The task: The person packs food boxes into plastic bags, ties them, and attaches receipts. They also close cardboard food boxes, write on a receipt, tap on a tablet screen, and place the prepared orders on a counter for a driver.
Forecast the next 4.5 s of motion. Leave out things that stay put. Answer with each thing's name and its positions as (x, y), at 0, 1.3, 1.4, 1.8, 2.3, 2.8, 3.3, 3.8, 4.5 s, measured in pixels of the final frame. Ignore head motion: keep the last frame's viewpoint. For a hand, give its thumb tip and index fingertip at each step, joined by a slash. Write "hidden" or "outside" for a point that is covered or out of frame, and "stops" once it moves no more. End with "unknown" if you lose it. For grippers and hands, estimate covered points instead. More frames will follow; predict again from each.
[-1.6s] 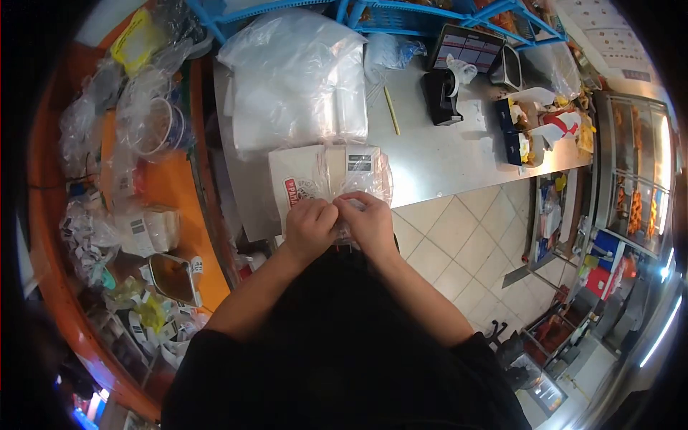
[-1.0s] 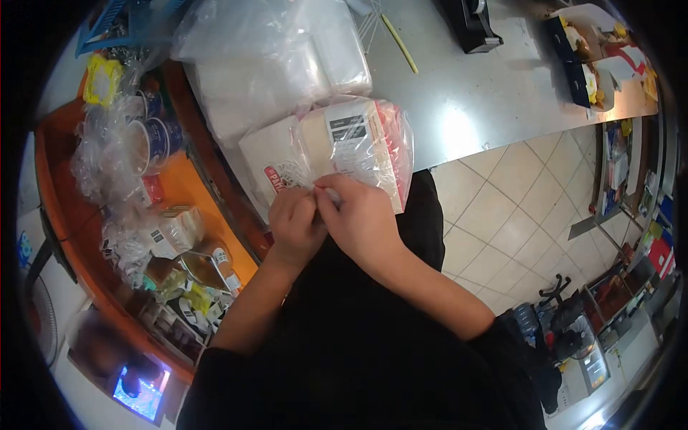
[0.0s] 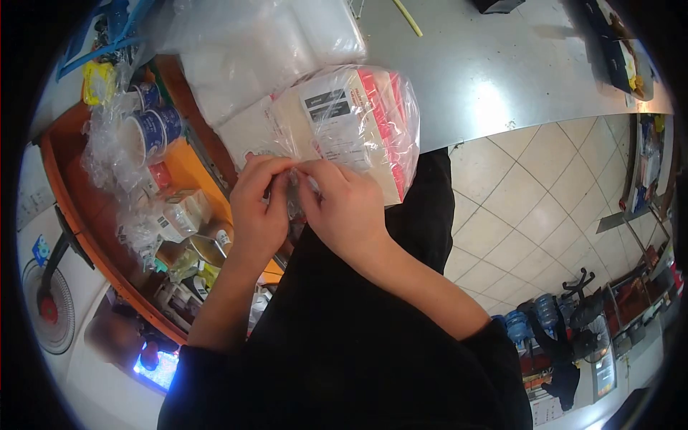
clear plastic bag packed with food boxes: (323, 134) (253, 161) (253, 160) (251, 161) (250, 161) (248, 163) (256, 160) (252, 163) (255, 166)
left hand: (282, 169)/(291, 160) (291, 168)/(285, 161) (291, 171)/(285, 165) (293, 167)/(286, 160) (290, 166)/(283, 159) (288, 159)/(289, 154) (294, 164)/(292, 157) stops
right hand: (304, 176)/(307, 168) (311, 159)/(318, 152) (311, 158)/(319, 149) (307, 161)/(315, 153) (304, 161)/(311, 151) (300, 169)/(300, 161) (313, 158)/(319, 150) (305, 165)/(310, 154) (307, 168)/(303, 160)

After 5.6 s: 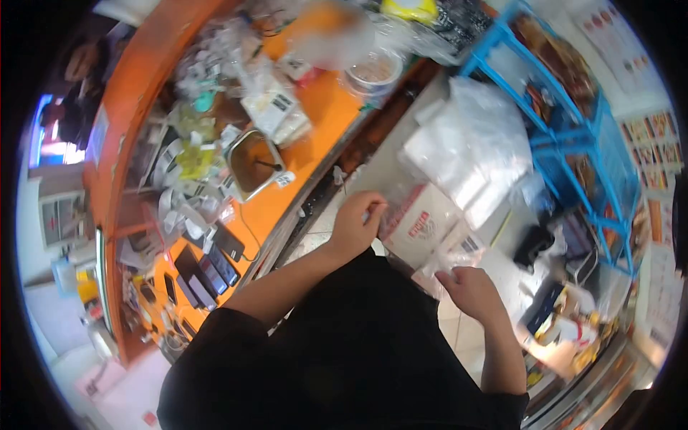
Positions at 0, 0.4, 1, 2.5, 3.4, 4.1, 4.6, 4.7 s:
clear plastic bag packed with food boxes: (430, 231) (370, 180) (308, 90) (299, 94) stops
yellow pen: (500, 229) (500, 229) (500, 229) (500, 229) (508, 327) (539, 359) (544, 347) (542, 361)
empty clear plastic bag: hidden hidden hidden hidden (460, 128) (451, 107) (467, 102) (481, 58)
left hand: (388, 212)/(387, 206) (325, 199)/(328, 205) (321, 118)/(311, 113) (445, 144)/(439, 133) (484, 137)/(472, 119) (474, 99)/(473, 98) (493, 107)/(491, 92) (500, 72)/(495, 60)
right hand: (449, 267)/(463, 275) (317, 169)/(337, 185) (301, 99)/(303, 98) (524, 324)/(530, 318) (503, 330)/(510, 327) (537, 345)/(537, 347) (535, 348)/(533, 347) (534, 360)/(530, 360)

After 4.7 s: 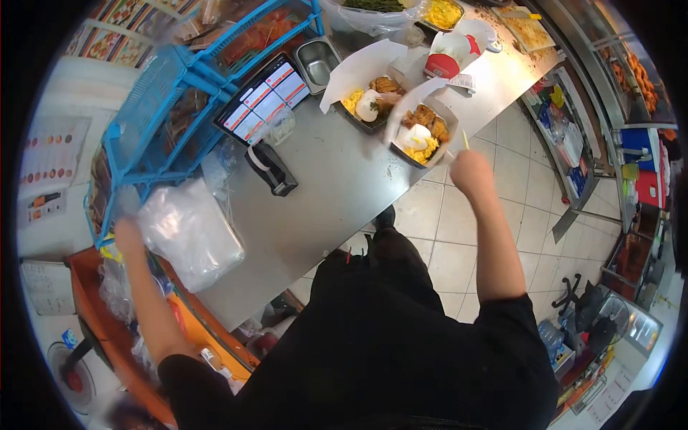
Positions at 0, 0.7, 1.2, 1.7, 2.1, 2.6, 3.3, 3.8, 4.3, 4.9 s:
yellow pen: (467, 142) (293, 221) (259, 216) (281, 251) (283, 217) (290, 224) (301, 224) (300, 207) (236, 180) (236, 180)
printed paper receipt: (450, 156) (289, 230) (237, 217) (249, 228) (256, 221) (255, 220) (252, 222) (250, 224) (250, 222) (238, 223)
empty clear plastic bag: (134, 210) (170, 308) (243, 279) stops
orange Mang Katsu food box: (420, 135) (420, 135) (420, 135) (420, 135) (420, 135) (420, 135) (420, 135) (420, 135) (410, 132) (367, 178)
left hand: (132, 214)/(126, 217) (228, 280)/(228, 277) (244, 257)/(233, 245) (266, 234)/(252, 224) (275, 235)/(256, 216) (275, 238)/(258, 215) (278, 239)/(258, 216) (275, 237)/(256, 217) (274, 235)/(251, 216) (258, 232)/(254, 228)
right hand: (458, 159)/(459, 161) (293, 236)/(301, 235) (259, 226)/(262, 229) (287, 255)/(293, 253) (275, 213)/(273, 216) (275, 224)/(270, 222) (280, 224)/(278, 222) (271, 212)/(270, 198) (390, 161)/(401, 145) (337, 197)/(332, 185)

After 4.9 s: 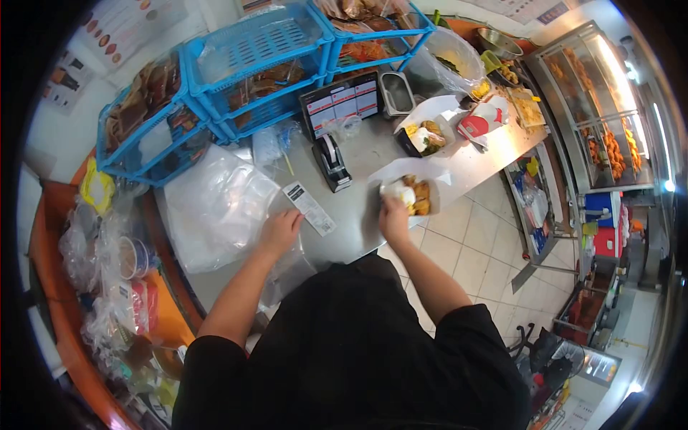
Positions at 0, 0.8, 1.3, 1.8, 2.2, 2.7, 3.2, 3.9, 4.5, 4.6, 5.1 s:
orange Mang Katsu food box: (412, 195) (350, 214) (343, 212) (345, 219) (341, 217) (345, 217) (350, 230) (305, 217) stops
orange Mang Katsu food box: (424, 135) (424, 135) (424, 135) (424, 135) (424, 135) (424, 135) (424, 135) (413, 149) (393, 178) stops
left hand: (302, 219)/(298, 214) (337, 221)/(317, 204) (331, 212)/(310, 201) (330, 222)/(309, 206) (342, 244)/(349, 220) (339, 231)/(347, 211) (346, 256)/(353, 235) (412, 120)/(405, 110) (392, 178)/(377, 174) (396, 173)/(384, 171) (396, 177)/(382, 183)
right hand: (383, 205)/(380, 194) (366, 207)/(376, 190) (362, 199)/(367, 187) (360, 212)/(375, 192) (360, 234)/(348, 208) (358, 231)/(350, 206) (370, 243)/(359, 221) (431, 119)/(431, 116) (421, 158)/(417, 148) stops

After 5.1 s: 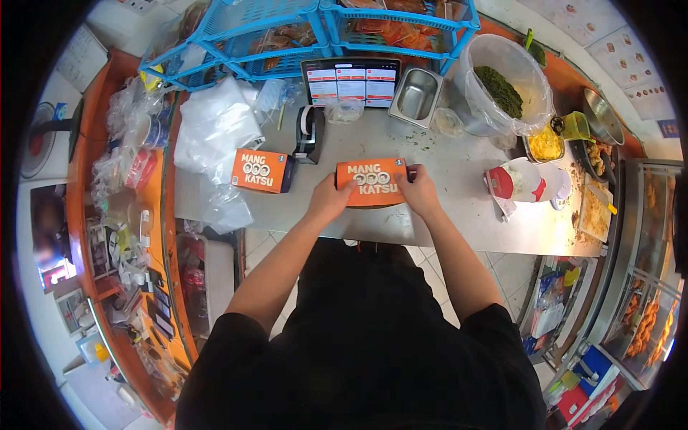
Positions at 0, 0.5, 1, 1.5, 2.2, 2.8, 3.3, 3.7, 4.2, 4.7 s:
orange Mang Katsu food box: (372, 182) (367, 198) (347, 215) (322, 225) (279, 214) (309, 223) (349, 206) (353, 191) stops
left hand: (355, 180)/(343, 179) (357, 212)/(361, 180) (333, 230)/(345, 214) (309, 246)/(317, 226) (273, 234)/(275, 209) (302, 241)/(307, 216) (338, 223)/(342, 199) (342, 205)/(345, 177) (255, 196)/(262, 175) (264, 190)/(267, 166)
right hand: (398, 171)/(409, 169) (381, 206)/(394, 172) (363, 238)/(354, 213) (341, 246)/(332, 228) (316, 143)/(320, 141) (340, 167)/(343, 172) (350, 227)/(351, 237) (351, 232)/(361, 247) (322, 137)/(322, 148) (327, 153)/(333, 156)

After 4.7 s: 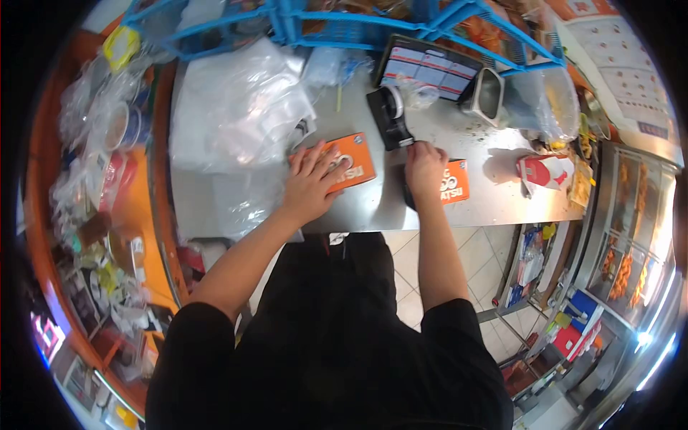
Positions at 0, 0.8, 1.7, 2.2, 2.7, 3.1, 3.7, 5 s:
printed paper receipt: (302, 130) (302, 130) (316, 133) (349, 199) (358, 189) (363, 184) (364, 184) (355, 181)
orange Mang Katsu food box: (334, 164) (339, 164) (338, 174) (354, 191) (356, 189) (363, 184) (362, 184) (357, 184)
small white paper scrap: hidden hidden hidden (399, 162) (415, 133) hidden hidden hidden
left hand: (339, 189)/(349, 160) (343, 185)/(349, 158) (349, 199)/(344, 177) (345, 203)/(356, 178) (363, 205)/(364, 167) (369, 199)/(368, 164) (369, 201)/(368, 163) (359, 203)/(350, 150)
right hand: (411, 145)/(415, 147) (354, 182)/(361, 190) (319, 112)/(323, 111) (389, 163)/(404, 149) (410, 127)/(415, 121) (415, 145)/(413, 154) (412, 145)/(412, 158) (374, 210)/(385, 182)

